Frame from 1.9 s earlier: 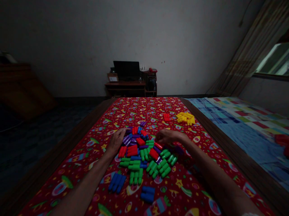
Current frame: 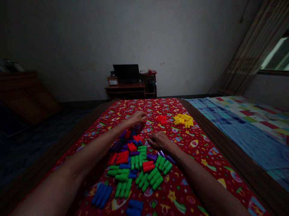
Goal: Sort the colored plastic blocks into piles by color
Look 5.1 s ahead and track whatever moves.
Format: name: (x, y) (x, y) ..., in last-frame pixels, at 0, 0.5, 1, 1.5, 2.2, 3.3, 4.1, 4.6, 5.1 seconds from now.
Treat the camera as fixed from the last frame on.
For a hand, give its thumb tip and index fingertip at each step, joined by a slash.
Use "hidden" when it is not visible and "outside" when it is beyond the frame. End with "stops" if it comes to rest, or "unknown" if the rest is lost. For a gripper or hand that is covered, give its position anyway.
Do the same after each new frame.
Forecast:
red plastic block: (128, 134) (128, 133) (159, 116) (162, 118) (160, 119) hidden hidden hidden hidden
red plastic block: (137, 138) (137, 138) (137, 138) (138, 137) (140, 135) (160, 120) hidden hidden hidden
red plastic block: (132, 147) (132, 147) (132, 147) (132, 147) (132, 147) (132, 147) (149, 116) (161, 118) (162, 119)
left hand: (147, 118)/(147, 120) (129, 137)/(132, 133) (162, 119)/(160, 119) (164, 116)/(164, 114) (137, 135)/(139, 134) (137, 131)/(139, 131) (147, 118)/(147, 117) (157, 117)/(160, 118) (124, 154)/(127, 154)

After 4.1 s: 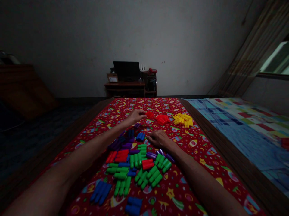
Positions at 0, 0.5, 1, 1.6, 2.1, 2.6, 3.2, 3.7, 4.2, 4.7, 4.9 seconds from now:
red plastic block: (149, 115) (161, 117) (162, 118) hidden hidden hidden hidden hidden hidden hidden hidden
red plastic block: (121, 156) (121, 156) (122, 156) (137, 125) (157, 121) (157, 121) hidden hidden hidden hidden hidden
red plastic block: (148, 164) (148, 164) (148, 164) (148, 164) (148, 164) (150, 164) (155, 134) (158, 118) (160, 118) hidden hidden
left hand: (147, 116)/(147, 116) (157, 116)/(160, 117) (124, 152)/(127, 151) (136, 127)/(136, 125) (153, 119)/(155, 118) (148, 167)/(154, 161) (147, 135)/(148, 131) (161, 117)/(162, 116) (154, 117)/(155, 117) (104, 173)/(114, 166) (111, 168)/(117, 163)
right hand: (147, 137)/(152, 141) (147, 137)/(152, 141) (147, 137)/(152, 142) (147, 137)/(152, 141) (147, 137)/(152, 141) (148, 136)/(152, 141) (166, 142)/(170, 146) (172, 141)/(174, 146) stops

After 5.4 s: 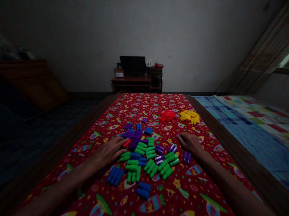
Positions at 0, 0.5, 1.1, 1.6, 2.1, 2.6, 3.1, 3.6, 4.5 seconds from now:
red plastic block: (127, 143) (137, 124) (161, 114) (163, 115) (163, 115) hidden hidden hidden hidden
left hand: (124, 149)/(129, 141) (135, 122)/(135, 124) (159, 112)/(161, 114) (163, 120)/(160, 120) (163, 123)/(162, 112) (172, 124)/(178, 120) (171, 119)/(174, 120) (172, 125)/(178, 125) (149, 154)/(155, 149)
right hand: (178, 137)/(180, 141) (178, 136)/(180, 141) (177, 136)/(180, 142) (177, 136)/(180, 141) (177, 136)/(180, 142) (177, 136)/(179, 141) (177, 136)/(180, 141) (177, 136)/(179, 141) (189, 157)/(185, 152)

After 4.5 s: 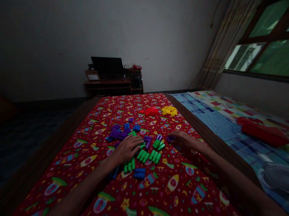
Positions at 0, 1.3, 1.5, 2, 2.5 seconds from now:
purple plastic block: (171, 139) hidden hidden (181, 128) hidden
purple plastic block: (159, 138) (178, 121) (179, 120) (178, 121) hidden
purple plastic block: (147, 139) (147, 139) (147, 139) (146, 139) (175, 122)
right hand: (172, 141)/(168, 139) (178, 122)/(175, 122) (176, 121)/(175, 121) (147, 143)/(144, 140) (175, 124)/(173, 123)

